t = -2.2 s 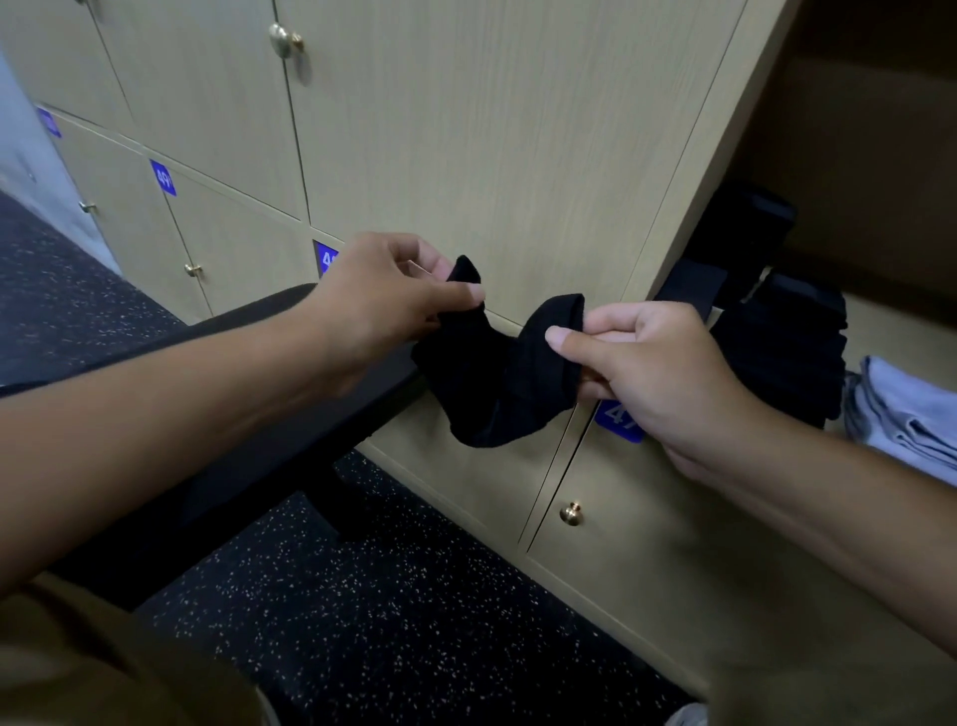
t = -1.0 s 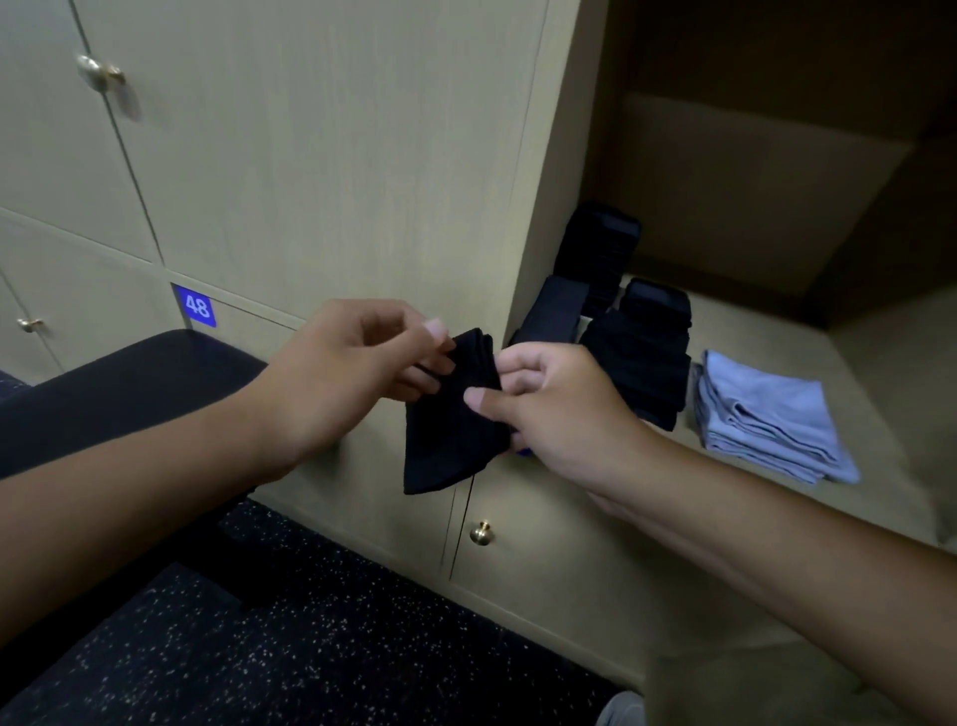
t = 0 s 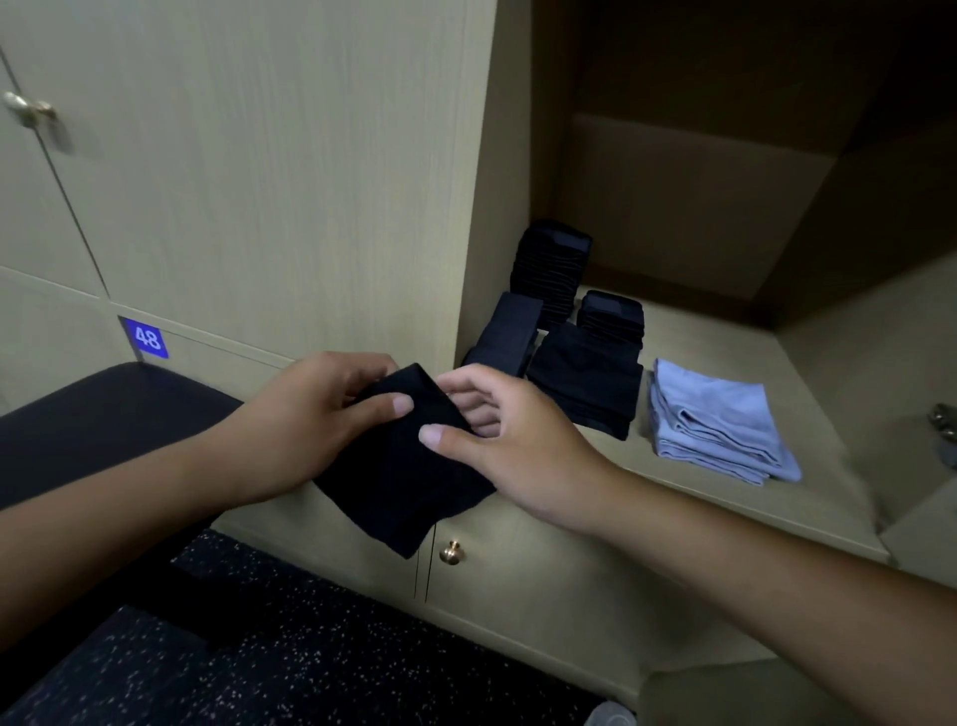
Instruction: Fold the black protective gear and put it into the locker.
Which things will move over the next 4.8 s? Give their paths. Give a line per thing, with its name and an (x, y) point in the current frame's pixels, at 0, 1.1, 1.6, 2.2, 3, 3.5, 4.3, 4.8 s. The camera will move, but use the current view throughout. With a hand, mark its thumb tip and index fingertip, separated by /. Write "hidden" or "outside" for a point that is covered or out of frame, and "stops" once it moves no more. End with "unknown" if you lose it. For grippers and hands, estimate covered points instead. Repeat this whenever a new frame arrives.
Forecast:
black fabric sleeve: (401, 472) (525, 354) (591, 324) (580, 352) (563, 367) stops
left hand: (408, 396)/(406, 418) (456, 369)/(445, 379) (453, 383)/(445, 397) (446, 395)/(435, 412) (432, 409)/(419, 425) (300, 407)/(287, 416) outside outside
right hand: (422, 430)/(423, 389) (559, 304)/(555, 305) (618, 292)/(608, 300) (598, 328)/(605, 333) (551, 348)/(563, 325) (459, 340)/(467, 349) (117, 520)/(138, 491) (92, 530)/(117, 502)

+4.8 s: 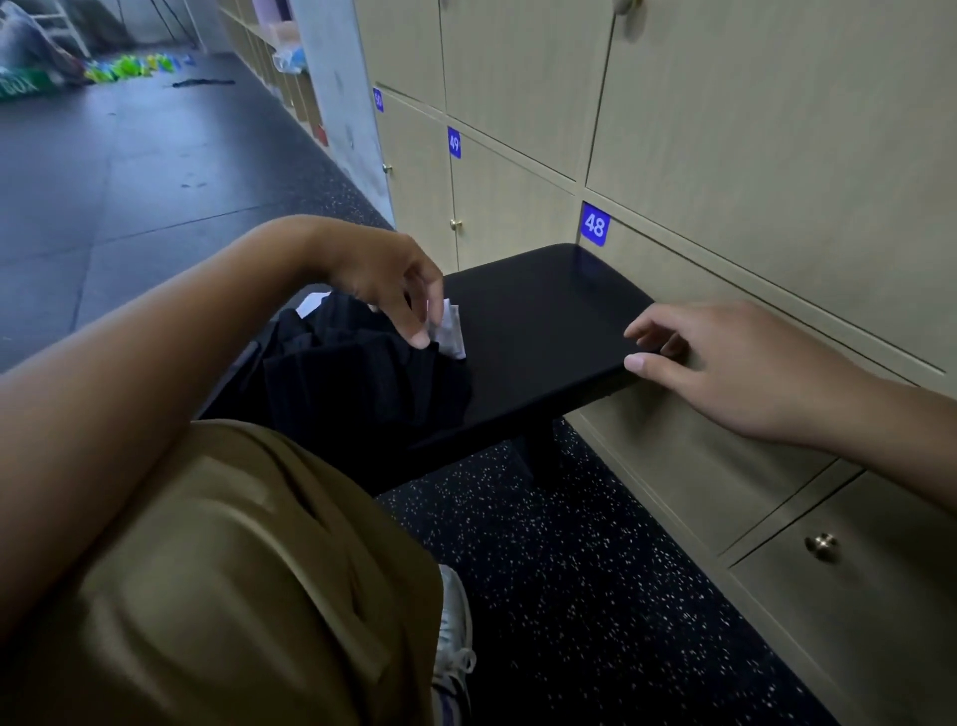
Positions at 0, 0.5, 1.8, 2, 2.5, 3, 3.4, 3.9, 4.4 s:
black wrist wrap: hidden hidden (651, 320) (695, 321) (820, 275) (789, 272) (772, 272) (851, 354) outside
black wrist wrap: hidden hidden (626, 230) (643, 233) (635, 303) (702, 326) (688, 347) (745, 400) (859, 397)
left hand: (423, 350)/(433, 328) (401, 371)/(412, 346) (627, 255)/(624, 242) (649, 248)/(648, 239) (633, 274)/(620, 232) (725, 218)/(710, 284) (717, 278)/(718, 266) (795, 318)/(828, 314) outside/(952, 325)
right hand: (627, 355)/(623, 343) (634, 355)/(633, 348) (668, 315)/(662, 307) (714, 318)/(715, 319) (863, 280)/(857, 270) (820, 310)/(798, 278) (832, 305)/(826, 247) (873, 324)/(865, 298) outside

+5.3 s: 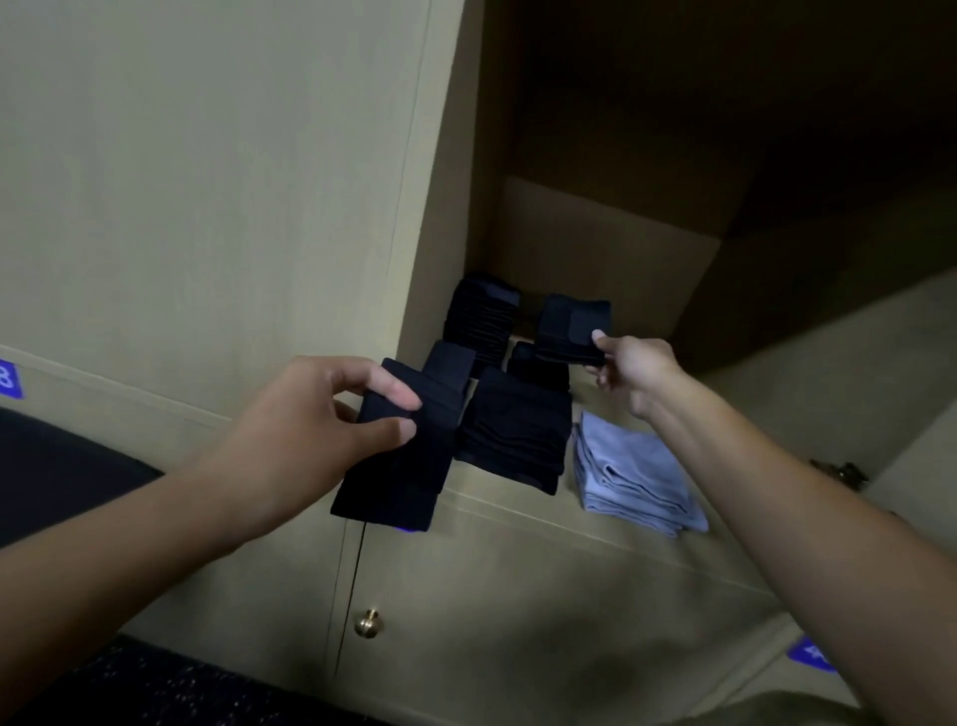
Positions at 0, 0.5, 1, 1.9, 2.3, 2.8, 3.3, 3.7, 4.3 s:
black wrist wrap: (573, 328) (549, 339) (546, 351) (540, 355) (540, 355) hidden hidden hidden hidden
black wrist wrap: (401, 449) (415, 444) (414, 440) (412, 429) (427, 419) (526, 337) (567, 338) (559, 336) (550, 344)
left hand: (414, 421)/(418, 407) (425, 428)/(432, 403) (427, 424)/(433, 400) (419, 409)/(427, 381) (423, 403)/(415, 371) (423, 399)/(413, 361) (441, 449)/(435, 452) (428, 455)/(422, 456) (421, 458)/(413, 463)
right hand: (590, 338)/(593, 349) (568, 351)/(570, 353) (569, 361)/(565, 358) (560, 322)/(561, 337) (464, 392)/(468, 416) (550, 332)/(543, 336) (593, 341)/(592, 339) (583, 343)/(584, 339) (572, 348)/(576, 349)

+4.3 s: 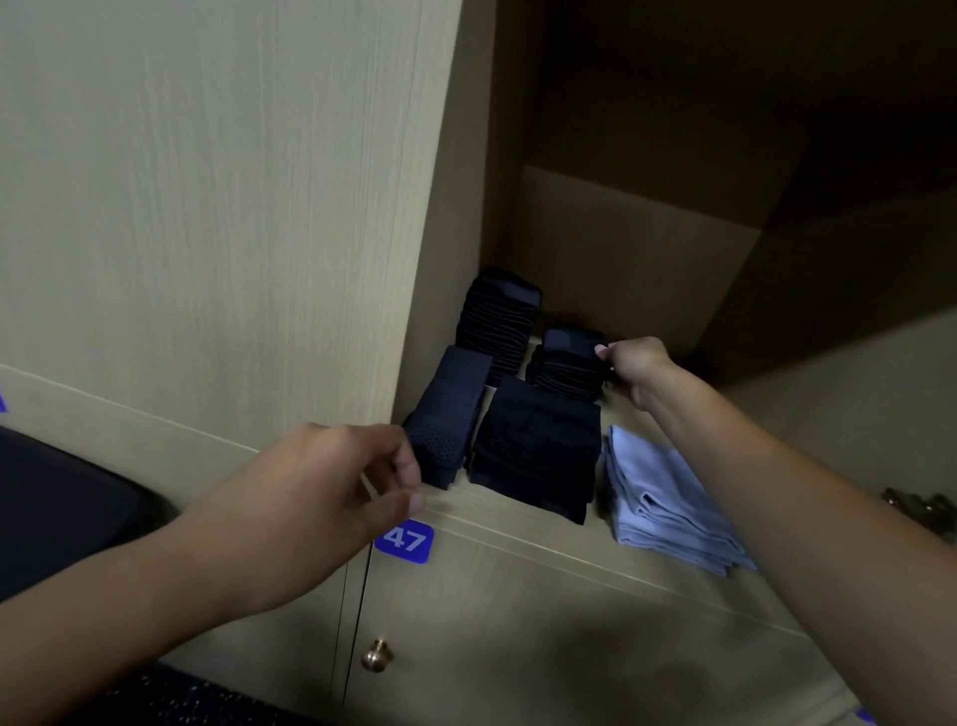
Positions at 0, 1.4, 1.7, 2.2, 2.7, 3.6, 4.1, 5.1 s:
black wrist wrap: (571, 347) (562, 380) stops
black wrist wrap: hidden hidden hidden hidden hidden hidden outside (170, 552)
left hand: (424, 492)/(415, 497) (113, 539)/(104, 533) outside outside outside outside outside (218, 444)/(198, 437)
right hand: (596, 351)/(600, 352) (302, 528)/(291, 502) (79, 631)/(74, 598) outside outside outside outside (292, 459)/(281, 433)

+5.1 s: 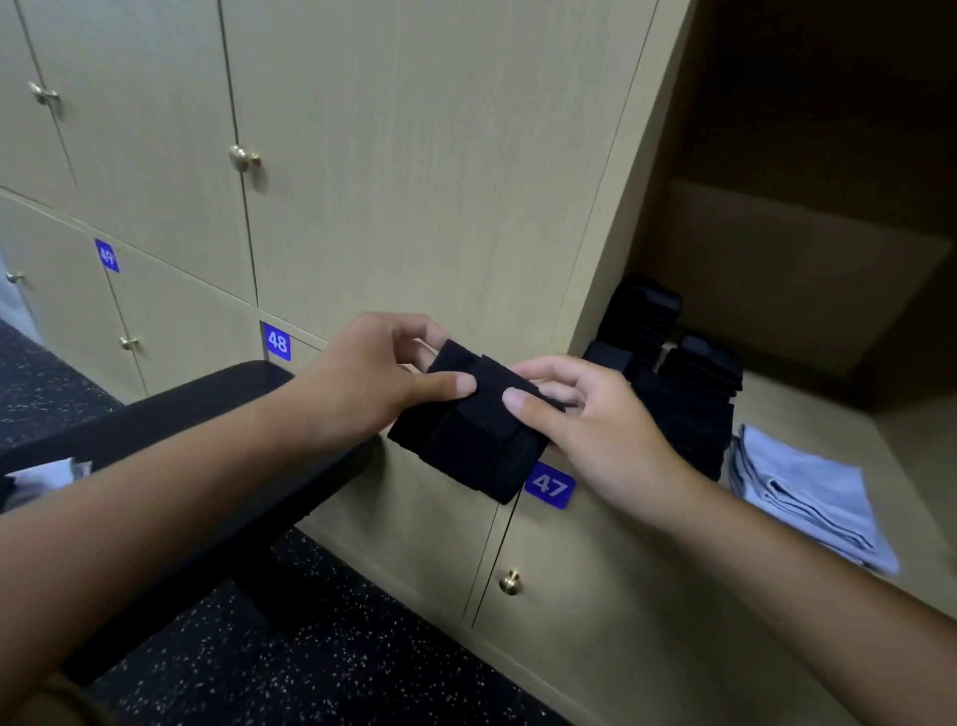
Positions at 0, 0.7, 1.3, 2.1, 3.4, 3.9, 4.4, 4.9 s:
black wrist wrap: (476, 419) (735, 317) (727, 328) (712, 350) stops
left hand: (471, 378)/(457, 373) (555, 392)/(544, 404) (568, 415)/(560, 420) (569, 420)/(561, 424) (466, 431)/(454, 428) (233, 465)/(229, 450) outside outside
right hand: (510, 393)/(502, 377) (768, 319)/(758, 327) (756, 348)/(755, 343) (737, 358)/(753, 361) (597, 371)/(589, 376) (369, 442)/(369, 432) (203, 500)/(209, 483) (207, 520)/(210, 505)

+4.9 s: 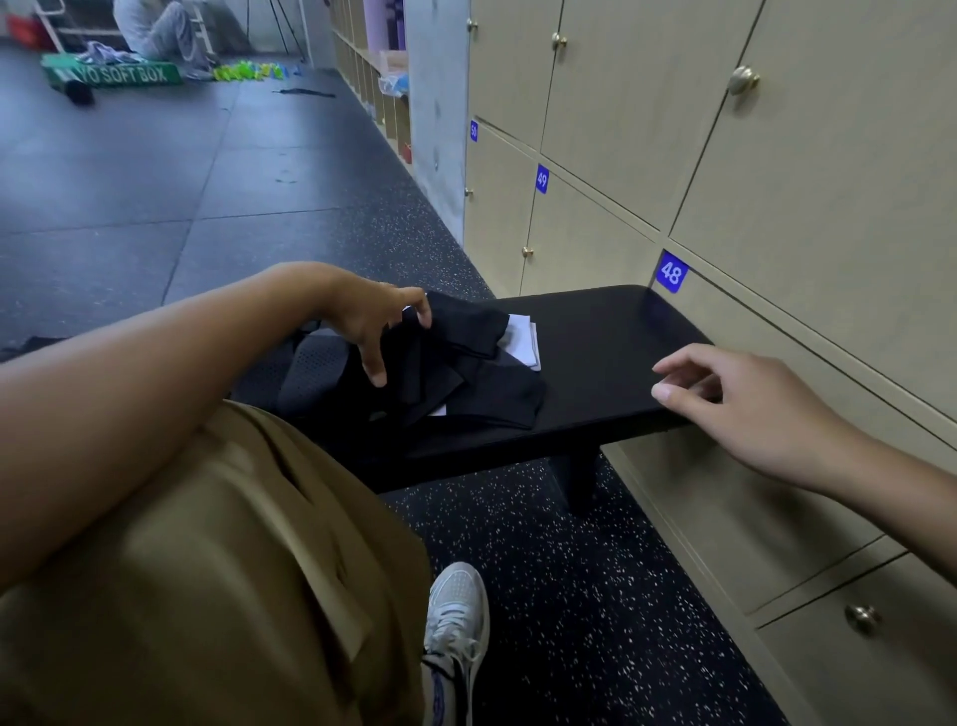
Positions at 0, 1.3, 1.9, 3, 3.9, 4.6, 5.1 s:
black wrist wrap: hidden (577, 289) (816, 317) outside outside outside outside
black wrist wrap: hidden (616, 215) (808, 214) outside outside outside outside
left hand: (376, 385)/(420, 325) (584, 257)/(566, 246) (796, 270)/(769, 270) outside outside outside outside
right hand: (655, 389)/(654, 379) (684, 346)/(679, 337) (865, 305)/(847, 316) outside outside outside outside

